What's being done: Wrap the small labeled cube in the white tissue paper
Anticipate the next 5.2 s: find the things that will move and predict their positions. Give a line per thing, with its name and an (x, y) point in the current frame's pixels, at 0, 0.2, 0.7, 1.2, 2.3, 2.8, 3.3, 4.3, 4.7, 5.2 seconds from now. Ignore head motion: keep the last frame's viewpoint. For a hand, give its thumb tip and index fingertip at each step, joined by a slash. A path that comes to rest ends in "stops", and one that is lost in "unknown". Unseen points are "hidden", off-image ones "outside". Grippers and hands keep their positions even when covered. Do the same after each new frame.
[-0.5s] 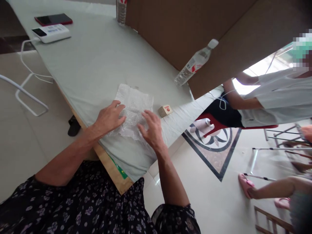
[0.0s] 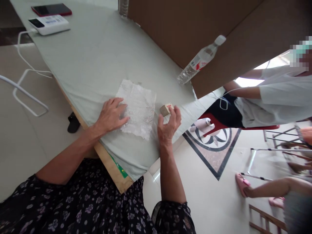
small cube with red label: (166, 110) (168, 111) (139, 110) (135, 111) (134, 111) (135, 110) (136, 111) (133, 113) (134, 113) (135, 114)
white tissue paper: (137, 109) (137, 109) (137, 109) (137, 109) (135, 103) (136, 99) (137, 100) (137, 101) (136, 101) (141, 99)
left hand: (126, 117)/(126, 107) (126, 121)/(126, 107) (127, 122)/(127, 106) (127, 123)/(128, 106) (127, 118)/(128, 116) (133, 107)/(129, 110) (132, 108)/(129, 111) (122, 107)/(122, 102) (118, 108)/(110, 102) (126, 107)/(123, 107)
right hand: (160, 116)/(166, 108) (162, 113)/(174, 106) (138, 116)/(141, 102) (134, 117)/(134, 104) (140, 118)/(138, 120) (139, 108)/(140, 111) (140, 109)/(141, 112) (132, 115)/(129, 110) (130, 114)/(130, 111) (130, 114)/(129, 108)

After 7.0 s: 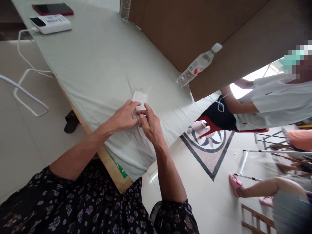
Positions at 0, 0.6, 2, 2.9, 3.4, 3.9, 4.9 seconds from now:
small cube with red label: (138, 115) (140, 115) (134, 120) (133, 120) (133, 120) (130, 114) (131, 111)
white tissue paper: (140, 104) (141, 104) (135, 118) (134, 116) (134, 116) (130, 114) (131, 111)
left hand: (136, 117)/(141, 106) (137, 116)/(142, 103) (135, 119)/(137, 114) (136, 121)/(137, 116) (134, 121)/(138, 114) (131, 107)/(132, 107) (127, 116)/(127, 96)
right hand: (140, 115)/(141, 102) (146, 104)/(149, 104) (137, 126)/(137, 117) (138, 118)/(137, 114) (136, 104)/(136, 105) (133, 107)/(132, 109) (129, 117)/(137, 100)

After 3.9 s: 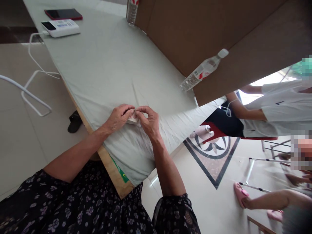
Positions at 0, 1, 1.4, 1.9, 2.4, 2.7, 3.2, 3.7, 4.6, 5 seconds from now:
small cube with red label: (133, 118) (134, 114) (134, 114) (135, 114) (134, 116) (134, 116) (134, 116) (131, 121) (137, 123) (140, 120)
white tissue paper: (133, 117) (134, 114) (134, 114) (135, 114) (134, 116) (134, 115) (136, 114) (142, 109) (142, 110) (143, 112)
left hand: (134, 110)/(135, 110) (130, 119)/(131, 99) (127, 116)/(126, 96) (130, 118)/(129, 97) (129, 121)/(131, 99) (129, 120)/(132, 100) (130, 121)/(135, 100) (135, 125)/(140, 107) (136, 117)/(136, 110) (130, 113)/(129, 114)
right hand: (137, 110)/(135, 112) (132, 120)/(141, 103) (133, 123)/(145, 104) (134, 120)/(143, 104) (140, 119)/(143, 110) (138, 114)/(136, 113) (141, 103)/(137, 104) (150, 78)/(148, 82) (147, 107)/(149, 112) (155, 110)/(155, 115)

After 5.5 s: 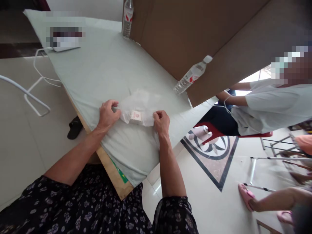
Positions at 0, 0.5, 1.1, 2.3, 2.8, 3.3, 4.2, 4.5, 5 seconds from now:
white tissue paper: (138, 109) (139, 109) (134, 116) (135, 116) (134, 116) (134, 116) (134, 116) (134, 116) (136, 111)
left hand: (117, 111)/(117, 106) (131, 110)/(130, 108) (122, 128)/(120, 119) (124, 133)/(128, 115) (125, 129)/(128, 114) (125, 132)/(127, 113) (122, 133)/(125, 114) (117, 140)/(122, 131) (131, 122)/(129, 123)
right hand: (155, 113)/(154, 115) (142, 114)/(144, 108) (141, 132)/(138, 129) (137, 132)/(140, 120) (162, 119)/(172, 110) (138, 121)/(139, 109) (134, 125)/(136, 110) (134, 145)/(133, 136) (141, 121)/(141, 123)

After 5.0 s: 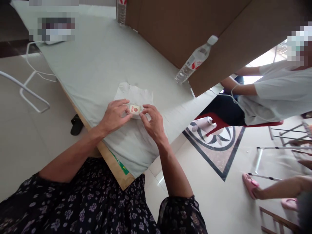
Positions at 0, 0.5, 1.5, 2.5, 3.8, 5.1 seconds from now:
white tissue paper: (134, 102) (133, 100) (135, 103) (133, 101) (140, 106) (139, 104)
left hand: (130, 114)/(128, 115) (134, 108)/(130, 110) (125, 107)/(124, 103) (120, 108)/(119, 108) (134, 114)/(136, 112) (137, 115)/(137, 108)
right hand: (140, 113)/(140, 115) (138, 107)/(139, 110) (131, 119)/(127, 113) (128, 115)/(129, 113) (144, 113)/(155, 105) (142, 119)/(139, 101)

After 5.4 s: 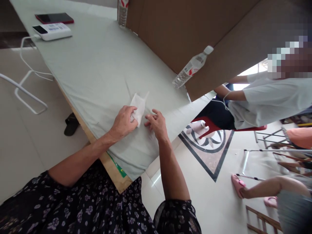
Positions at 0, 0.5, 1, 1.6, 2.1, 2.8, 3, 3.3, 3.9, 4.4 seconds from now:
small cube with red label: (135, 119) (134, 119) (134, 120) (132, 124) (133, 122) (133, 122) (133, 120) stops
white tissue paper: (138, 107) (140, 106) (139, 108) (133, 123) (133, 119) stops
left hand: (133, 119)/(136, 110) (134, 121)/(142, 114) (133, 120)/(134, 111) (130, 128)/(135, 116) (134, 123)/(135, 115) (136, 121)/(139, 112) (135, 116)/(136, 111) (133, 112)/(135, 111) (128, 109)/(131, 111) (126, 123)/(129, 102)
right hand: (147, 114)/(151, 108) (137, 105)/(143, 105) (138, 106)/(137, 107) (135, 128)/(133, 117) (138, 116)/(136, 119) (136, 105)/(135, 109) (135, 109)/(133, 112) (135, 119)/(132, 114) (142, 122)/(144, 114) (129, 126)/(137, 105)

